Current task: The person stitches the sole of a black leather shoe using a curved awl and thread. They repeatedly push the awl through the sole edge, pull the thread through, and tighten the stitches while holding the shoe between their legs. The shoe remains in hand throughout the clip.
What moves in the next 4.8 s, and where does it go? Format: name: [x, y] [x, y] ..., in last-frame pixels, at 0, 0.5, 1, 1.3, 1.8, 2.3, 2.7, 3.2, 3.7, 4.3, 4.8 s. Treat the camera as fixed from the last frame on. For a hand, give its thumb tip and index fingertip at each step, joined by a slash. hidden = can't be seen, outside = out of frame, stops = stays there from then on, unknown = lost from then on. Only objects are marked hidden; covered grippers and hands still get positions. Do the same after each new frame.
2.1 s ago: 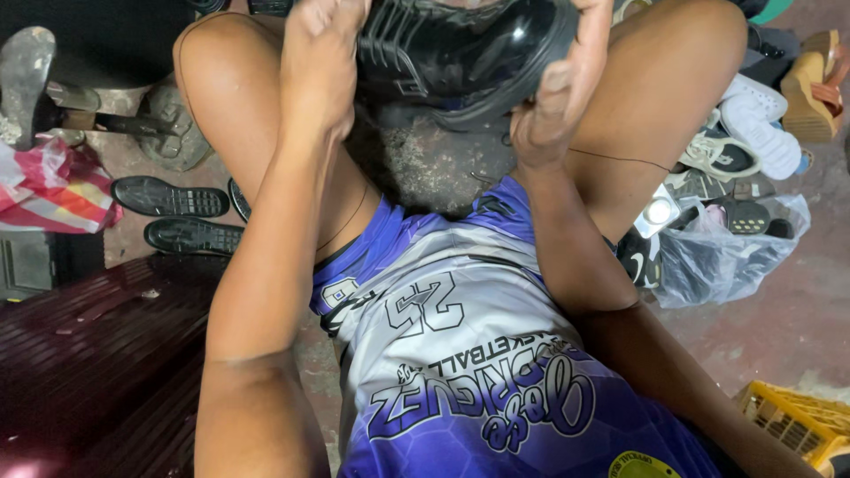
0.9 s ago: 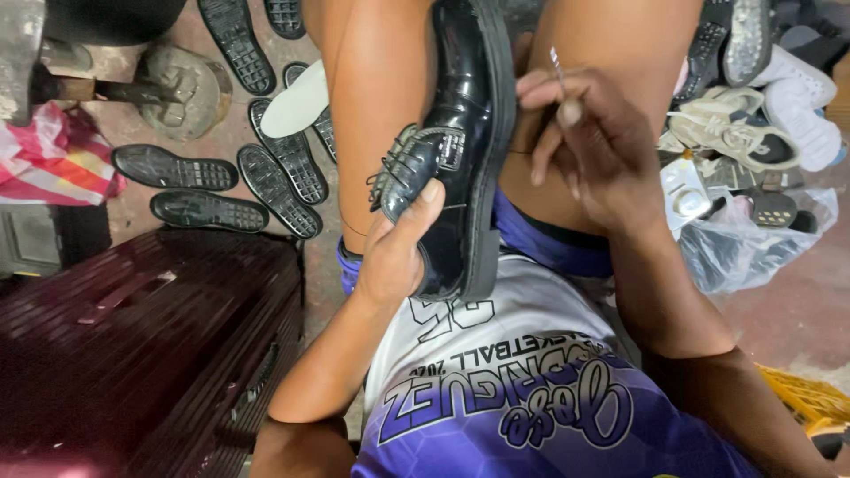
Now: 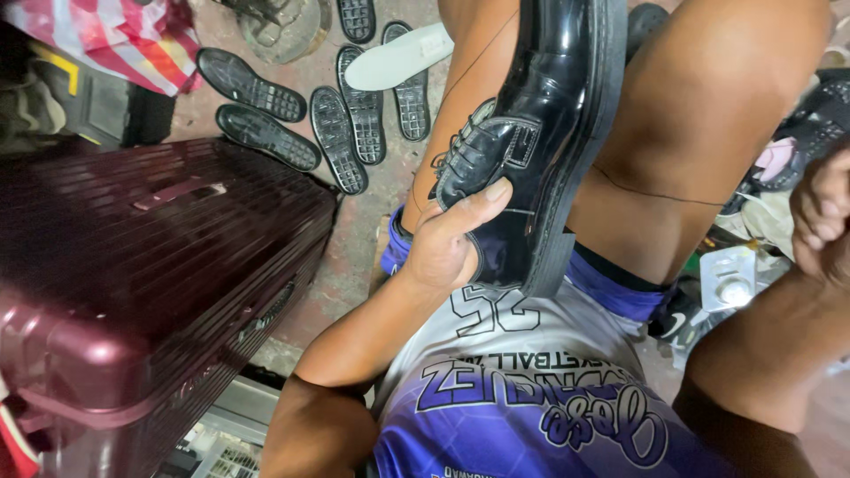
black leather shoe: [538, 139] [477, 193] [432, 162] [521, 124] [599, 93] [663, 98] [664, 106] [692, 94] [721, 70] [700, 85] [694, 58]
brass-handled awl: hidden hidden hidden hidden [730, 128] [759, 148] [783, 165] [813, 186] [820, 145] [807, 147] [781, 134]
black thread: [644, 193] [648, 166] [652, 140] [655, 123] [671, 122] [779, 168] [759, 133] [821, 116] stops
left hand: [498, 193]/[515, 159] [438, 156]/[432, 85] [380, 164]/[363, 83] [498, 175]/[506, 107] [555, 174]/[578, 143] [595, 177]/[607, 145] [621, 185]/[629, 158] [655, 196]/[661, 162] [688, 199]/[689, 162] [655, 189]/[662, 164] [658, 171]/[665, 146]

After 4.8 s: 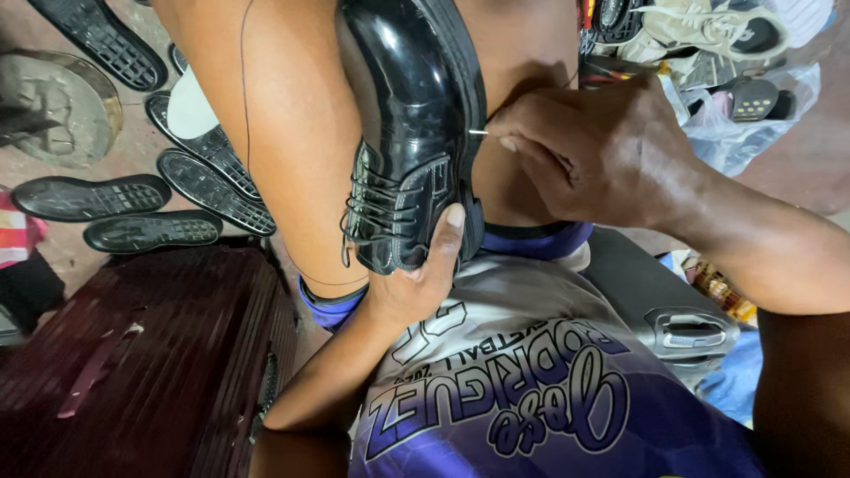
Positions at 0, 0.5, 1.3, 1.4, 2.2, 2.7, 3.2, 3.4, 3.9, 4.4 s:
black leather shoe: [412, 135] [400, 148] [434, 175] [434, 175] [434, 175] [422, 142] [425, 148] [432, 151] [420, 148] [424, 155]
brass-handled awl: [525, 142] [494, 148] [564, 141] [559, 140] [556, 157] [548, 154] [556, 155] [539, 158] stops
black thread: [564, 82] [564, 82] [326, 300] [312, 299] [361, 272] [343, 291] [351, 300] [355, 305] [342, 302] [340, 303]
left hand: [453, 214]/[448, 188] [433, 220]/[432, 198] [234, 309]/[236, 306] [180, 313]/[161, 311] [380, 301]/[397, 297] [433, 217]/[420, 203] [416, 200]/[416, 187] [413, 180]/[414, 164] [413, 170]/[417, 156] [413, 194]/[418, 178]
right hand: [513, 137]/[508, 135] [477, 150]/[493, 143] [534, 132]/[539, 141] [526, 131]/[539, 143] [521, 148]/[528, 148] [508, 157]/[519, 149] [514, 164]/[519, 152] [517, 170]/[520, 157] [509, 169]/[521, 158] [499, 171]/[523, 163]

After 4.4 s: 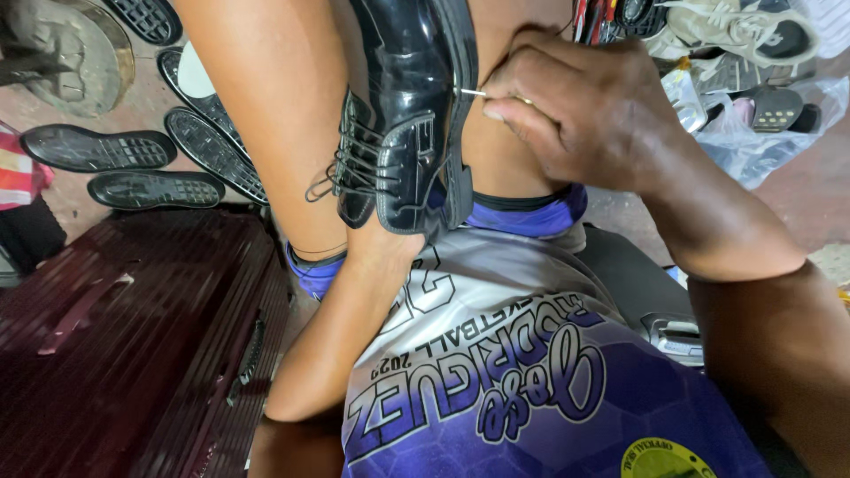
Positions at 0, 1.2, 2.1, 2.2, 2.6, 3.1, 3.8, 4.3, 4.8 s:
black leather shoe: [409, 96] [417, 96] [417, 96] [417, 96] [402, 80] [384, 81] [409, 109] stops
brass-handled awl: [515, 100] [652, 95] [559, 108] [579, 118] [518, 130] [536, 105] [569, 57] [547, 81] [544, 87]
black thread: [319, 250] [525, 61] [521, 110] [523, 122] [480, 134] [503, 146] [497, 106] [478, 111] [478, 114]
left hand: [400, 145]/[407, 130] [366, 241]/[380, 224] [457, 106]/[449, 38] [451, 134]/[465, 20] [520, 171]/[524, 1] [510, 182]/outside [362, 258]/[304, 217] [321, 264]/[313, 259] [317, 271]/[316, 269]
right hand: [479, 107]/[503, 100] [596, 86]/[654, 97] [519, 105]/[538, 78] [535, 134]/[558, 121] [512, 140]/[526, 127] unknown

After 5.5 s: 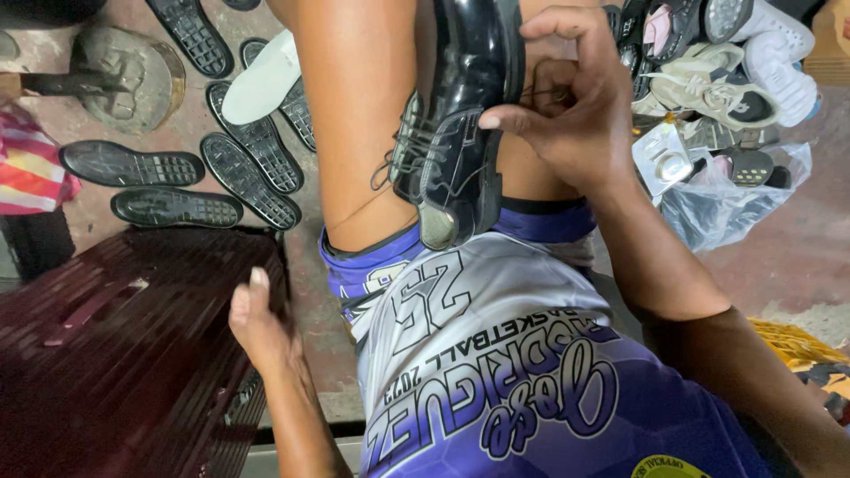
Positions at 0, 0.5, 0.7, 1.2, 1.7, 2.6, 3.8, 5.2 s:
black leather shoe: [462, 106] [459, 107] [453, 101] [437, 108] [440, 111] [435, 64] [449, 87] [441, 85]
brass-handled awl: [555, 93] [542, 88] [545, 105] [569, 117] [601, 104] hidden [551, 96] [520, 68]
black thread: [529, 93] [532, 78] [521, 86] [522, 92] [520, 106] hidden [351, 202] [351, 202]
left hand: [270, 265]/[270, 297] [430, 244]/[422, 225] [442, 193]/[440, 190] [432, 171]/[431, 156] [433, 185]/[438, 166] [444, 142]/[439, 164] [489, 172]/[479, 136] [468, 155]/[467, 132]
right hand: [485, 117]/[535, 45] [484, 114]/[526, 47] [488, 127]/[526, 48] [498, 161]/[525, 56] [550, 98]/[557, 98] outside/[449, 14] [546, 98]/[528, 65] [516, 65]/[519, 59]

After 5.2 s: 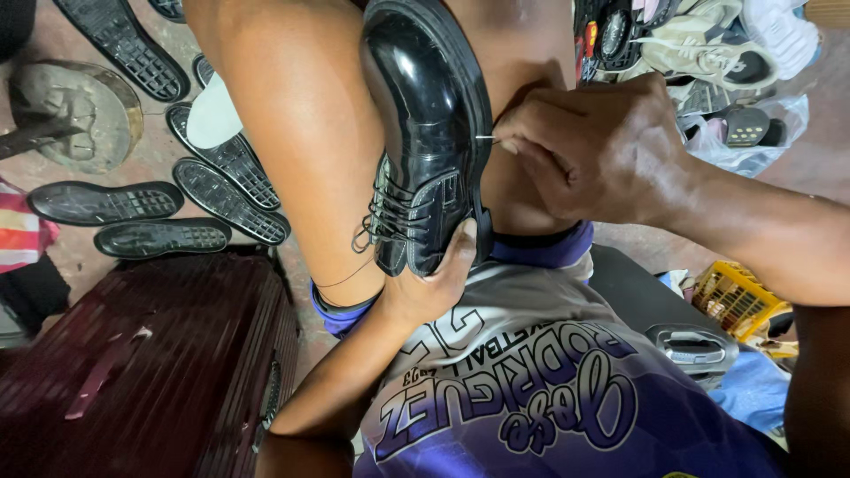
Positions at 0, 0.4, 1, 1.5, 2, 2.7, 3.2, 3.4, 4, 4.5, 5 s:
black leather shoe: [428, 143] [427, 151] [453, 157] [454, 157] [454, 157] [454, 157] [449, 146] [452, 155] [445, 153] [445, 154] [443, 166]
brass-handled awl: [521, 143] [518, 153] [551, 148] [565, 170] [556, 167] [556, 163] [589, 171] [592, 169] [568, 156] [563, 158] [545, 177]
black thread: [343, 279] [343, 279] [358, 269] [372, 261] [365, 264] [378, 325] [357, 285] [360, 291] [357, 291] stops
left hand: [468, 228]/[464, 204] [461, 235]/[455, 209] [438, 294]/[439, 282] [366, 276]/[349, 271] [348, 296]/[344, 292] [328, 411]/[333, 399] [433, 230]/[432, 227] [454, 219]/[451, 202] [450, 187]/[453, 161] [448, 180]/[455, 153] [441, 218]/[445, 191]
right hand: [516, 138]/[519, 136] [519, 140]/[527, 144] [521, 146]/[529, 150] [541, 162]/[535, 162] [545, 157]/[539, 165] [547, 157]/[534, 159] [553, 172]/[550, 161] [552, 175]/[545, 164] [550, 165]/[540, 147] [555, 163]/[543, 148] [535, 185]/[539, 170]

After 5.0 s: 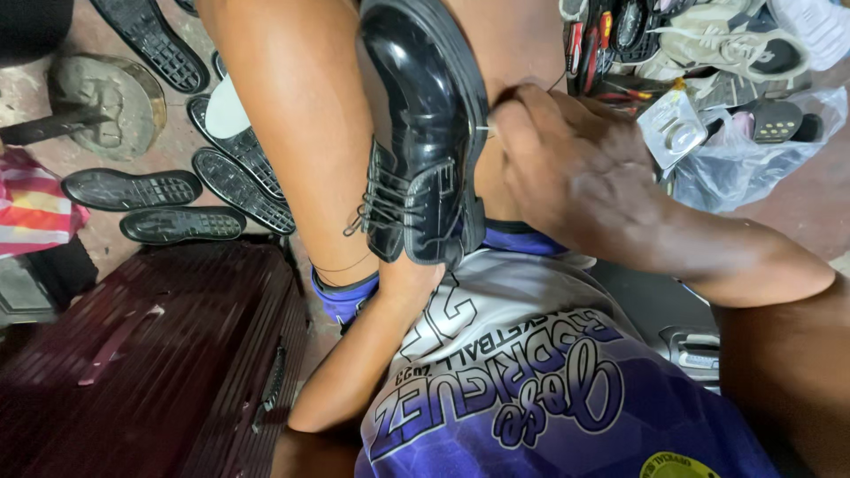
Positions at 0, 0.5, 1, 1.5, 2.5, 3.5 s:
brass-handled awl: [515, 135] [546, 111] [544, 110] [535, 118] [523, 153] [518, 157]
black thread: [340, 268] [512, 106] [514, 109] [501, 117] [492, 89] [493, 97]
left hand: [427, 192]/[433, 167] [445, 185]/[450, 160] [440, 186]/[443, 156] [438, 188]/[441, 160] [417, 211]/[421, 182] [390, 263]/[400, 244]
right hand: [506, 145]/[508, 128] [492, 143]/[564, 105] [495, 138]/[567, 103] [528, 127]/[532, 96] [515, 120]/[508, 113] [496, 134]/[520, 120]

